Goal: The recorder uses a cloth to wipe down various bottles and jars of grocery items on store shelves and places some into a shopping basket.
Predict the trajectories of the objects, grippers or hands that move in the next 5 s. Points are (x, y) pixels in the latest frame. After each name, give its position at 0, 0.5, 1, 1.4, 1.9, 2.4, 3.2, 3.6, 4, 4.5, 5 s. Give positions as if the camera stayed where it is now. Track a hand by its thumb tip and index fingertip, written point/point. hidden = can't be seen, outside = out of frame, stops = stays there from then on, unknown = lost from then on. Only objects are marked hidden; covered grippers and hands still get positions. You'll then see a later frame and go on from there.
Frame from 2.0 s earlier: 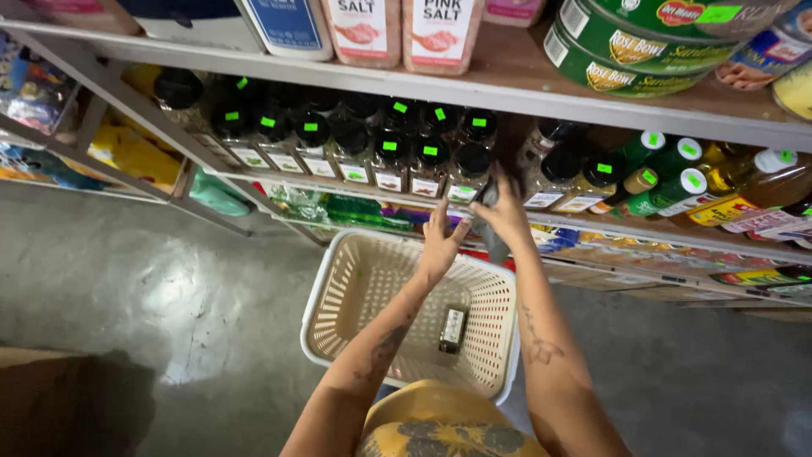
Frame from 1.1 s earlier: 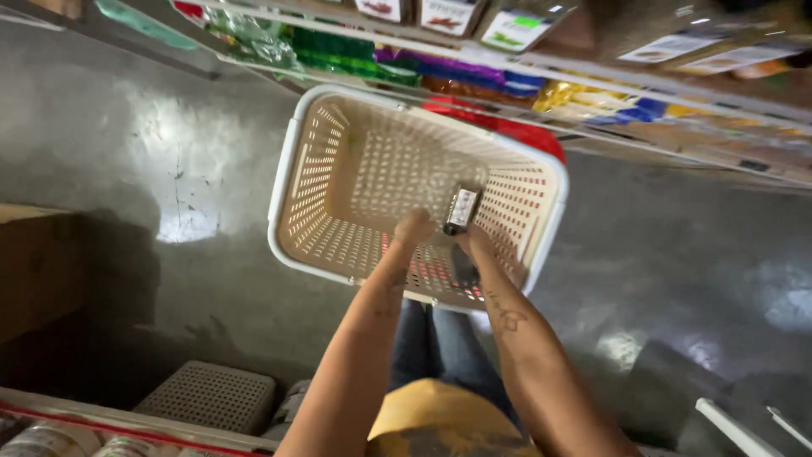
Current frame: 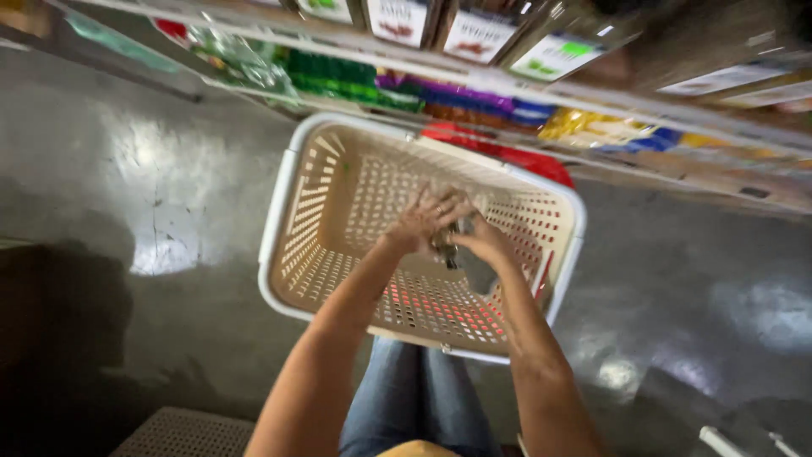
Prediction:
gray cloth: (477, 267) (687, 275) outside (782, 277) (802, 306) (643, 190) (685, 261) (636, 287) (581, 289) (755, 206) (769, 298)
parsley jar with black lid: (447, 235) (542, 275) outside outside (807, 453) (645, 323) (643, 348) (665, 346) (668, 262) (764, 413) (749, 386)
left hand: (435, 258)/(468, 207) (552, 233)/(492, 164) outside/(707, 244) outside/(670, 265) (802, 322)/(648, 235) (588, 203)/(596, 215) (620, 226)/(581, 201) (717, 213)/(616, 173) (669, 141)/(575, 111) outside/(642, 151) (749, 193)/(631, 129)
right hand: (439, 237)/(466, 215) outside/(788, 185) outside outside outside (740, 129)/(674, 102) (794, 159)/outside (805, 264)/outside (682, 229)/(678, 180) outside outside

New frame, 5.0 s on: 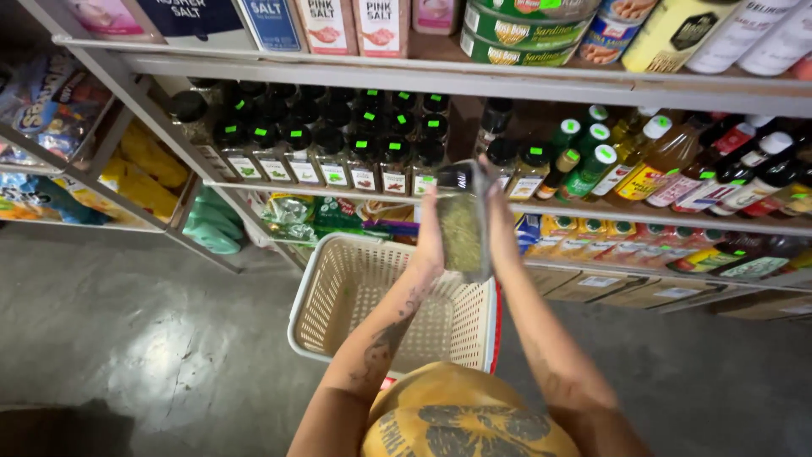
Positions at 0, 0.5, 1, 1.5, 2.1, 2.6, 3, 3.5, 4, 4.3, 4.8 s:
gray cloth: (482, 216) (486, 219) (474, 257) (477, 238) (485, 220) (490, 294) (470, 246) (457, 244) (452, 254) (454, 250) (454, 248)
parsley jar with black lid: (459, 222) (464, 242) (458, 204) (457, 208) (467, 252) (480, 228) (466, 201) (457, 191) (460, 178) (459, 173) (463, 159)
left hand: (437, 172)/(450, 187) (458, 178)/(469, 191) (442, 173)/(426, 177) (452, 179)/(437, 177) (465, 221)/(459, 203) (487, 248)/(466, 197) (458, 220)/(442, 189) (456, 209)/(433, 183) (459, 201)/(449, 192) (452, 184)/(446, 178) (454, 166)/(450, 167)
right hand: (497, 180)/(482, 153) (491, 177)/(476, 165) (475, 226)/(491, 209) (471, 234)/(493, 209) (494, 178)/(489, 177) (468, 262)/(486, 231) (452, 217)/(482, 175) (450, 206)/(478, 178) (451, 213)/(467, 193) (450, 213)/(468, 187) (452, 207)/(470, 181)

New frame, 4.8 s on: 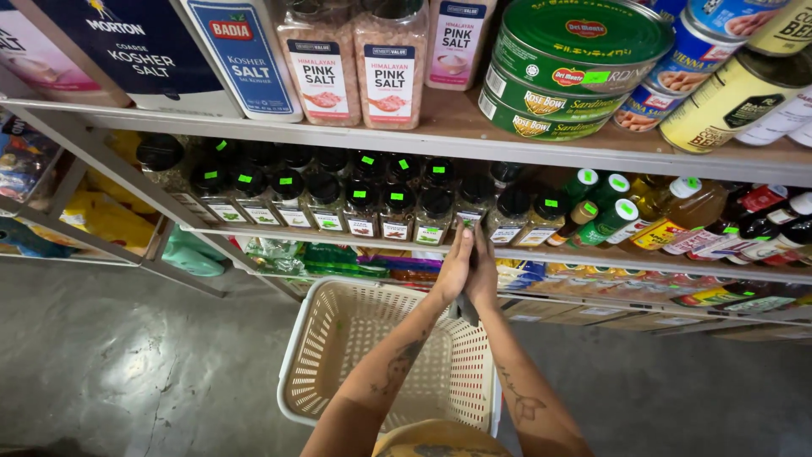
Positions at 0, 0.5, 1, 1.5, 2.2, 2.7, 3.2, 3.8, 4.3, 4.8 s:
gray cloth: (467, 300) (470, 293) (475, 282) (482, 290) (510, 289) (474, 287) (490, 300) (468, 314) (463, 321) (473, 332)
brown spice jar with black lid: (509, 216) (509, 216) (509, 216) (508, 218) (528, 234) (468, 298) (465, 300) (460, 328) (451, 286) (467, 295)
left hand: (470, 225)/(462, 218) (475, 211)/(467, 210) (476, 215)/(472, 221) (495, 231)/(489, 218) (498, 283)/(495, 229) (489, 328)/(467, 271) (486, 310)/(457, 267) (441, 270)/(460, 267) (433, 261)/(457, 266) (465, 271)/(455, 256)
right hand: (463, 256)/(481, 228) (469, 248)/(484, 224) (479, 260)/(492, 237) (490, 255)/(521, 231) (499, 241)/(543, 236) (455, 300)/(459, 270) (477, 262)/(499, 240) (449, 289)/(445, 276) (454, 305)/(462, 267) (470, 295)/(499, 261)

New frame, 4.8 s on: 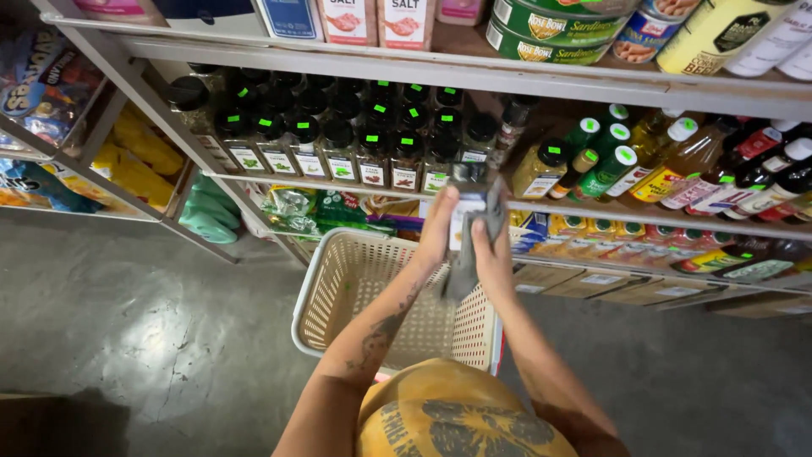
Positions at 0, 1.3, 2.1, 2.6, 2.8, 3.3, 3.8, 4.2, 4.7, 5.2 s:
gray cloth: (472, 251) (496, 255) (485, 214) (478, 216) (478, 220) (514, 200) (534, 164) (556, 204) (496, 249) (460, 318)
brown spice jar with black lid: (467, 209) (489, 198) (471, 167) (471, 167) (470, 167) (470, 158) stops
yellow spice jar with green sticker: (540, 170) (540, 170) (540, 170) (540, 170) (540, 170) (540, 170) (538, 161) (517, 193) (459, 240) (419, 320)
left hand: (465, 184)/(456, 183) (501, 217)/(462, 170) (466, 187)/(448, 177) (461, 191)/(422, 172) (461, 192)/(422, 173) (481, 201)/(470, 179) (523, 191)/(519, 145) (531, 199)/(514, 166) (477, 256)/(461, 221) (423, 306)/(417, 307)
right hand: (470, 213)/(499, 187) (479, 221)/(507, 178) (466, 187)/(493, 151) (458, 183)/(489, 154) (456, 179)/(486, 150) (509, 170)/(523, 164) (525, 167)/(550, 134) (531, 185)/(537, 152) (462, 250)/(463, 214) (424, 317)/(422, 296)

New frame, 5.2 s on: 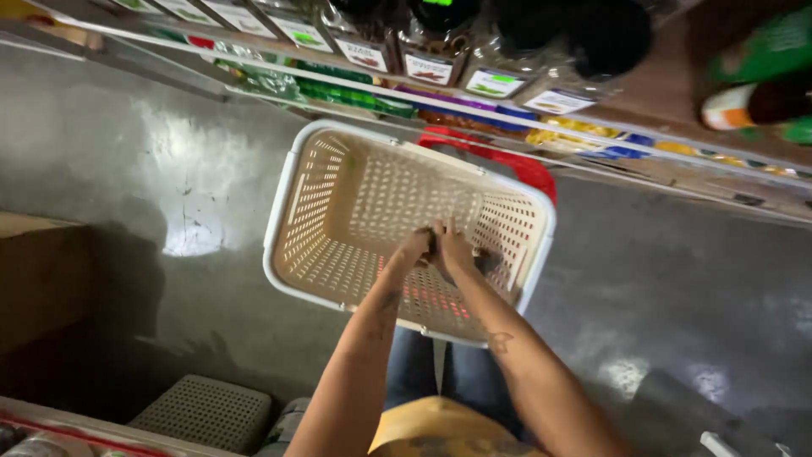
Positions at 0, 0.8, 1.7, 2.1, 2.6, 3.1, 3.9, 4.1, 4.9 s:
gray cloth: (480, 260) (623, 96) outside (799, 376) (569, 424) (660, 414) outside outside (705, 403)
yellow spice jar with green sticker: (430, 246) hidden (455, 285) stops
tall clear spice grinder: outside outside (653, 222) (608, 254) (633, 213) (713, 199) (739, 260) (744, 218) (685, 186)
left hand: (436, 232)/(429, 228) (588, 137)/(590, 71) (786, 409)/(736, 255) (650, 340)/(617, 278) (656, 414)/(669, 345) outside outside outside outside
right hand: (435, 253)/(436, 226) (597, 73)/(643, 39) outside outside (544, 411)/(612, 392) (654, 385)/(776, 315) outside (795, 408)/outside outside

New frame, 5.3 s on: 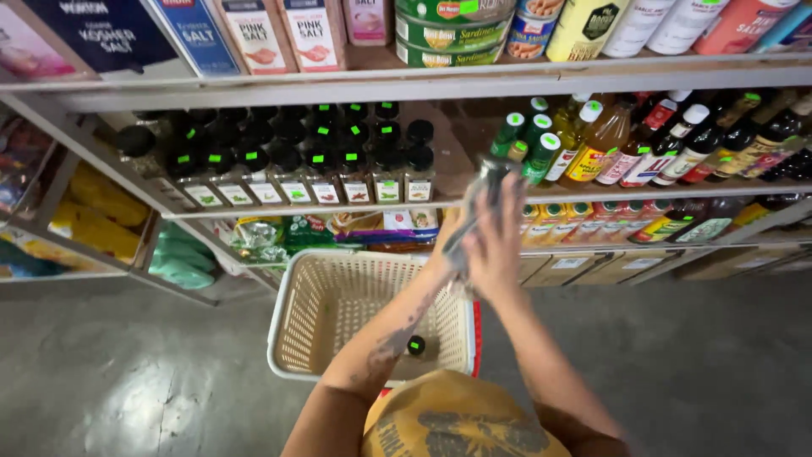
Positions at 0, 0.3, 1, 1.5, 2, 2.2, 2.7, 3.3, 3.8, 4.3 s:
gray cloth: (469, 231) (502, 227) (494, 222) (492, 244) (498, 228) (513, 242) (505, 225) (451, 201) (432, 195) (428, 203)
tall clear spice grinder: (482, 209) (468, 244) (448, 178) (465, 181) (483, 203) (500, 215) (500, 185) (461, 172) (448, 142) (448, 142)
left hand: (481, 199)/(494, 192) (479, 213)/(478, 226) (422, 163)/(448, 168) (431, 158)/(472, 166) (481, 170)/(488, 188) (511, 195)/(495, 194) (499, 200)/(487, 175) (476, 181)/(433, 152) (468, 167)/(433, 144) (471, 162)/(435, 144)
right hand: (467, 231)/(475, 188) (485, 177)/(483, 176) (498, 216)/(519, 204) (510, 198)/(513, 185) (511, 175)/(511, 165) (524, 159)/(519, 159) (479, 226)/(491, 203) (449, 179)/(458, 169) (459, 155)/(459, 163) (456, 161)/(460, 155)

